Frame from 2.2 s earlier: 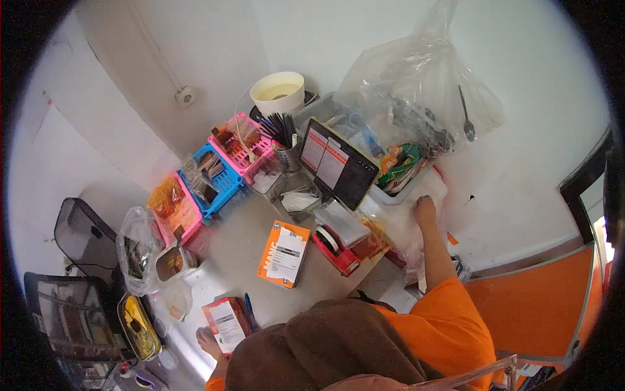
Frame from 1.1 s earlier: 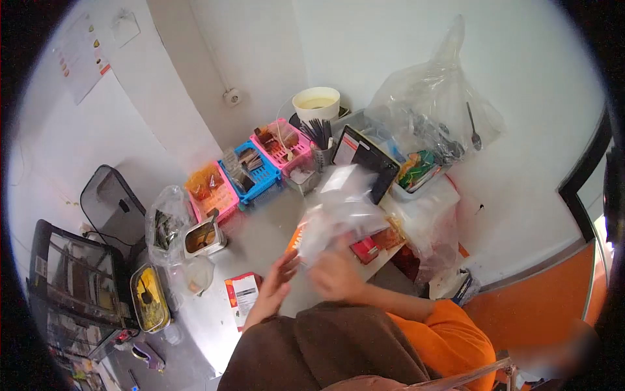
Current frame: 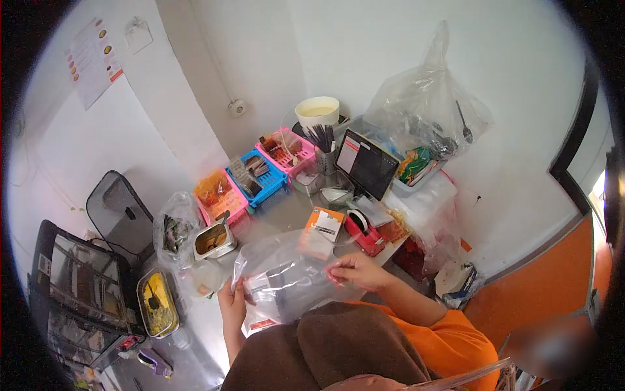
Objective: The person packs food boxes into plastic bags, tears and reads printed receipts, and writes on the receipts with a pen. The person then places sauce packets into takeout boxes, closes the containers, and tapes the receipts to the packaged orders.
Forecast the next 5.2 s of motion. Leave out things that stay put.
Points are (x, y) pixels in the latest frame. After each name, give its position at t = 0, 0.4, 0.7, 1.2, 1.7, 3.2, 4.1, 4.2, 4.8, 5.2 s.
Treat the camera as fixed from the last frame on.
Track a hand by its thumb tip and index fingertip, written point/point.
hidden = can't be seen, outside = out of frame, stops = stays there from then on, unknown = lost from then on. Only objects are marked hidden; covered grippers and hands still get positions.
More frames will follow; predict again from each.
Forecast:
orange food box with receipt: (321, 233) (321, 233) (321, 233) (321, 233) (321, 233) (315, 234) (331, 287) (331, 285) (315, 264) (315, 268)
clear plastic bag: (285, 274) (326, 264) (310, 270) (293, 256) (311, 299) (339, 282) (328, 274) (329, 279) (319, 273) (317, 273)
left hand: (244, 281)/(245, 280) (317, 283)/(316, 278) (223, 277)/(232, 283) (232, 282)/(228, 276) (246, 318)/(249, 315) (300, 245)/(312, 246) (292, 282)/(290, 278) (287, 282)/(285, 282) (304, 287)/(288, 283) (310, 295)/(290, 291)
right hand: (333, 272)/(326, 271) (307, 271)/(310, 280) (383, 240)/(393, 244) (366, 248)/(354, 231) (364, 276)/(353, 270) (323, 221)/(329, 210) (351, 259)/(352, 251) (356, 264)/(357, 251) (342, 264)/(339, 247) (307, 176)/(306, 174)

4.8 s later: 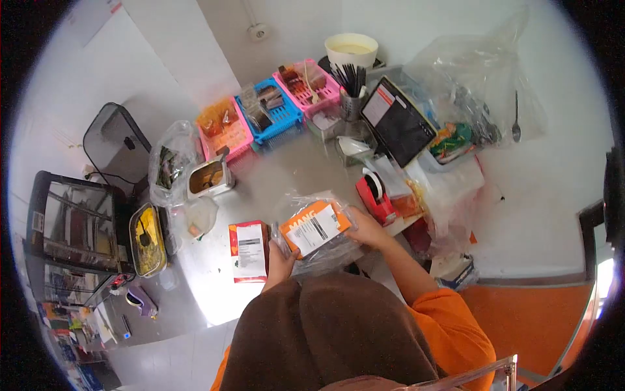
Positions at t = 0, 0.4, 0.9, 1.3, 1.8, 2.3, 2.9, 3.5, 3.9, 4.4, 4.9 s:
small clear plastic packet: hidden hidden hidden hidden hidden (324, 116) (329, 111) (325, 113) (334, 112) (349, 136) hidden
left hand: (298, 250)/(281, 243) (302, 258)/(283, 249) (305, 256)/(283, 249) (304, 255)/(284, 251) (303, 258)/(286, 253) (304, 256)/(286, 248) (303, 258)/(287, 250) (303, 258)/(288, 251) (301, 257)/(290, 251) (303, 268)/(298, 263) (294, 272)/(292, 266)
right hand: (344, 234)/(346, 213) (326, 121)/(325, 118) (322, 121)/(322, 119) (323, 114)/(327, 111) (329, 113)/(332, 111) (330, 106)/(331, 106) (336, 103)/(337, 99) (335, 107)/(339, 105) (346, 102)/(344, 101) (345, 115)/(347, 107) (320, 261)/(324, 253)

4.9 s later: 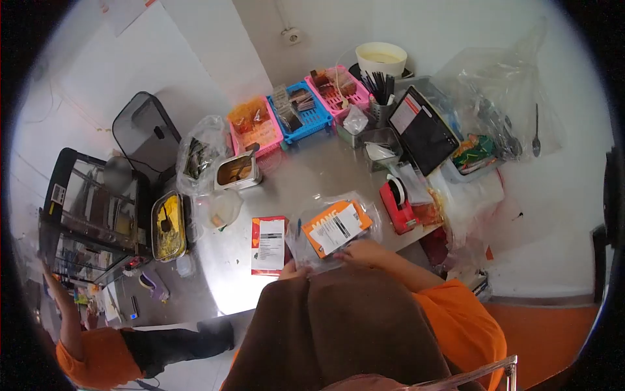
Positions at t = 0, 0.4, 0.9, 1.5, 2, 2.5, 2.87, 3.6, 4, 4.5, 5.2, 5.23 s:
orange food box with receipt: (336, 228) (336, 229) (343, 249) (337, 224) (332, 226) (337, 223) (341, 257) (341, 263) (341, 254) (345, 249) (346, 242) (348, 243)
clear plastic bag: (335, 232) (333, 233) (341, 228) (320, 192) (319, 198) (320, 202) (328, 222) (325, 229) (331, 226) (347, 235) stops
left hand: (311, 268)/(310, 262) (294, 241)/(293, 240) (233, 251)/(246, 208) (317, 226)/(314, 223) (296, 221)/(308, 217) (299, 224)/(311, 219) (281, 230)/(293, 228) (285, 247)/(298, 249) (299, 240)/(308, 240) (332, 245)/(327, 230) (291, 214)/(290, 204) (291, 215)/(289, 204)
right hand: (338, 259)/(343, 253) (369, 203)/(373, 200) (360, 139)/(353, 144) (358, 198)/(364, 201) (379, 203)/(370, 200) (381, 178)/(370, 176) (370, 220)/(357, 220) (373, 228)/(355, 225) (361, 220)/(355, 216) (338, 251)/(340, 234) (377, 191)/(385, 172) (369, 195)/(376, 173)

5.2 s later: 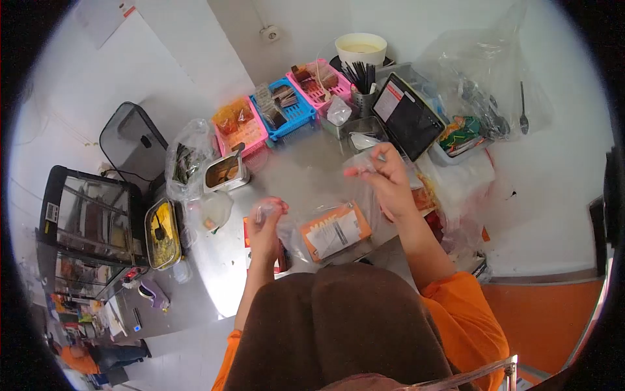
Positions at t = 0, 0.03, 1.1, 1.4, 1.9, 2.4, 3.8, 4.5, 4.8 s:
orange food box with receipt: (335, 232) (336, 232) (350, 217) (350, 217) (350, 217) (340, 231) (324, 212) (327, 224) (325, 225)
clear plastic bag: (330, 225) (330, 225) (322, 217) (344, 225) (306, 237) (328, 218) (302, 204) (312, 223) (328, 239)
left hand: (278, 209)/(276, 199) (278, 209)/(275, 198) (334, 228)/(322, 214) (343, 236)/(339, 222) (338, 248)/(324, 218) (324, 214)/(317, 203) (311, 210)/(307, 205) (318, 237)/(313, 227) (315, 233)/(309, 223)
right hand: (361, 177)/(368, 158) (354, 182)/(359, 159) (318, 271)/(316, 238) (320, 238)/(323, 209) (301, 238)/(298, 225) (350, 201)/(345, 191) (361, 136)/(362, 134) (348, 139)/(349, 135) (319, 216)/(320, 208)

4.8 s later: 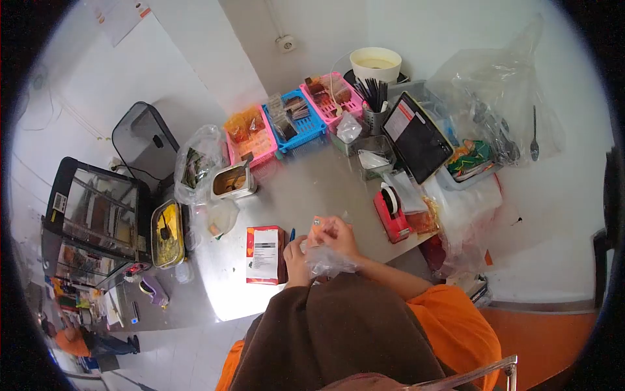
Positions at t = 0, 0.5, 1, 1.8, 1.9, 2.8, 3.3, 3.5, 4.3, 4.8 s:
orange food box with receipt: (325, 244) (329, 251) (329, 251) (329, 251) (329, 251) (329, 251) (347, 222) (358, 202) (352, 201) (352, 201)
clear plastic bag: (327, 258) (329, 254) (307, 234) (306, 245) (306, 245) (311, 248) (324, 218) (336, 197) (333, 203) (333, 203)
clear plastic bag: hidden hidden hidden hidden hidden hidden hidden (463, 214) (477, 215) (321, 246)
left hand: (314, 251)/(309, 240) (315, 257)/(317, 247) (315, 246)/(314, 240) (314, 250)/(310, 242) (314, 252)/(311, 244) (314, 251)/(311, 245) (326, 219)/(330, 215) (338, 204)/(337, 200) (367, 256)/(370, 244) (289, 278)/(302, 258)
right hand: (320, 234)/(322, 226) (336, 252)/(333, 244) (321, 264)/(320, 256) (320, 251)/(321, 243) (321, 250)/(322, 244) (325, 254)/(323, 253) (463, 208)/(463, 205) (472, 204)/(473, 202) (502, 193)/(496, 197) (318, 266)/(316, 255)

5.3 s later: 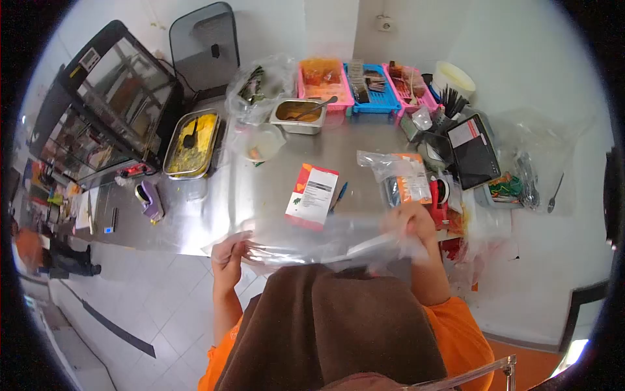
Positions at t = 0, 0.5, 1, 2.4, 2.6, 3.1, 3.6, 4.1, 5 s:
red food box with receipt: (311, 196) (311, 196) (311, 196) (311, 196) (311, 196) (311, 196) (311, 196) (318, 192) (291, 239)
clear plastic bag: (322, 244) (248, 237) (274, 240) (262, 247) (256, 271) (267, 268) (250, 249) (244, 246) (292, 232)
left hand: (240, 242)/(246, 232) (189, 248)/(196, 238) (283, 252)/(277, 246) (202, 259)/(200, 256) (196, 276)/(194, 272) (189, 270)/(196, 267) (187, 261)/(192, 253) (210, 271)/(202, 261) (253, 225)/(250, 224)
right hand: (415, 231)/(395, 228) (306, 229)/(306, 229) (286, 241)/(284, 241) (324, 215)/(324, 207) (329, 268)/(320, 262) (334, 254)/(329, 246) (290, 223)/(284, 215) (316, 218)/(324, 186) (320, 214)/(327, 209)

